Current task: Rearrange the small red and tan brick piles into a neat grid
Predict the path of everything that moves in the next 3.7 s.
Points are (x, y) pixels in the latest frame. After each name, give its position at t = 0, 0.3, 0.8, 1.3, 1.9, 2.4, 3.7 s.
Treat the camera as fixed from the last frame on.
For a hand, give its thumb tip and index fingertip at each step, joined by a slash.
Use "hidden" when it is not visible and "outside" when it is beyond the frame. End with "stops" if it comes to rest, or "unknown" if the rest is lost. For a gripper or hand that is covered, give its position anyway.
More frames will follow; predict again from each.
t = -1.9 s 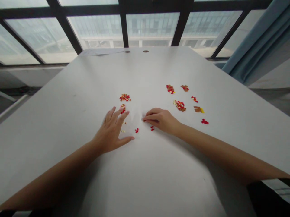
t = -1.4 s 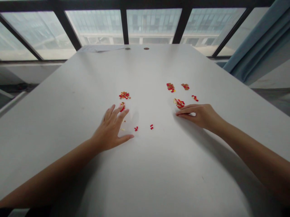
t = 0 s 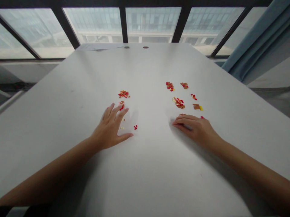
left hand: (131, 133)/(127, 110) (131, 134)/(127, 110) (131, 134)/(127, 110) (132, 134)/(126, 110) (132, 134)/(126, 109) (132, 135)/(126, 110) (130, 130)/(118, 104)
right hand: (177, 124)/(172, 126) (188, 124)/(184, 126) (193, 119)/(189, 120) (143, 130)/(137, 129) (145, 129)/(140, 129) (170, 124)/(166, 129) (112, 93)/(111, 94)

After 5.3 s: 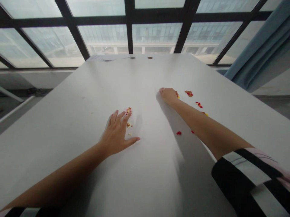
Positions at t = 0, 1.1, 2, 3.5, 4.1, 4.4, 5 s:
medium red and cream brick pile: (129, 111) (129, 111) (129, 111) (129, 111) (129, 111) (163, 112) (164, 112)
left hand: (139, 138)/(130, 113) (137, 138)/(130, 115) (140, 134)/(124, 109) (135, 133)/(123, 111) stops
right hand: (156, 94)/(159, 92) (164, 99)/(164, 93) (127, 118)/(122, 112) (160, 112)/(156, 113) (165, 106)/(160, 106) (162, 110)/(157, 111) (163, 112)/(160, 113)

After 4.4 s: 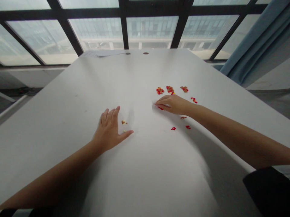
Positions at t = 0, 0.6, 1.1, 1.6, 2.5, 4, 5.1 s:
small tan and yellow brick cluster: (124, 122) (124, 122) (127, 122) hidden hidden (168, 118) (168, 118)
left hand: (132, 131)/(118, 108) (132, 131)/(119, 107) (134, 134)/(120, 107) (134, 134)/(120, 107) (134, 133)/(120, 107) (136, 139)/(123, 108) (135, 135)/(122, 107)
right hand: (159, 106)/(154, 107) (161, 107)/(157, 109) (130, 122)/(122, 122) (132, 127)/(128, 126) (172, 121)/(163, 123) (130, 135)/(130, 134) (162, 79)/(158, 79)

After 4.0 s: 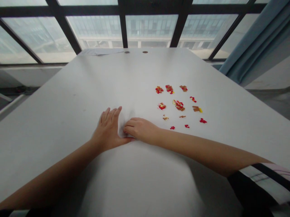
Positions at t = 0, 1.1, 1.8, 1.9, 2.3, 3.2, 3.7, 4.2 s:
left hand: (133, 139)/(120, 108) (132, 135)/(119, 107) (119, 119)/(118, 116) (119, 119)/(119, 113) (121, 118)/(117, 106) stops
right hand: (126, 134)/(126, 134) (160, 79)/(156, 79) (137, 129)/(132, 120) (133, 126)/(130, 114) (128, 114)/(133, 102) unknown

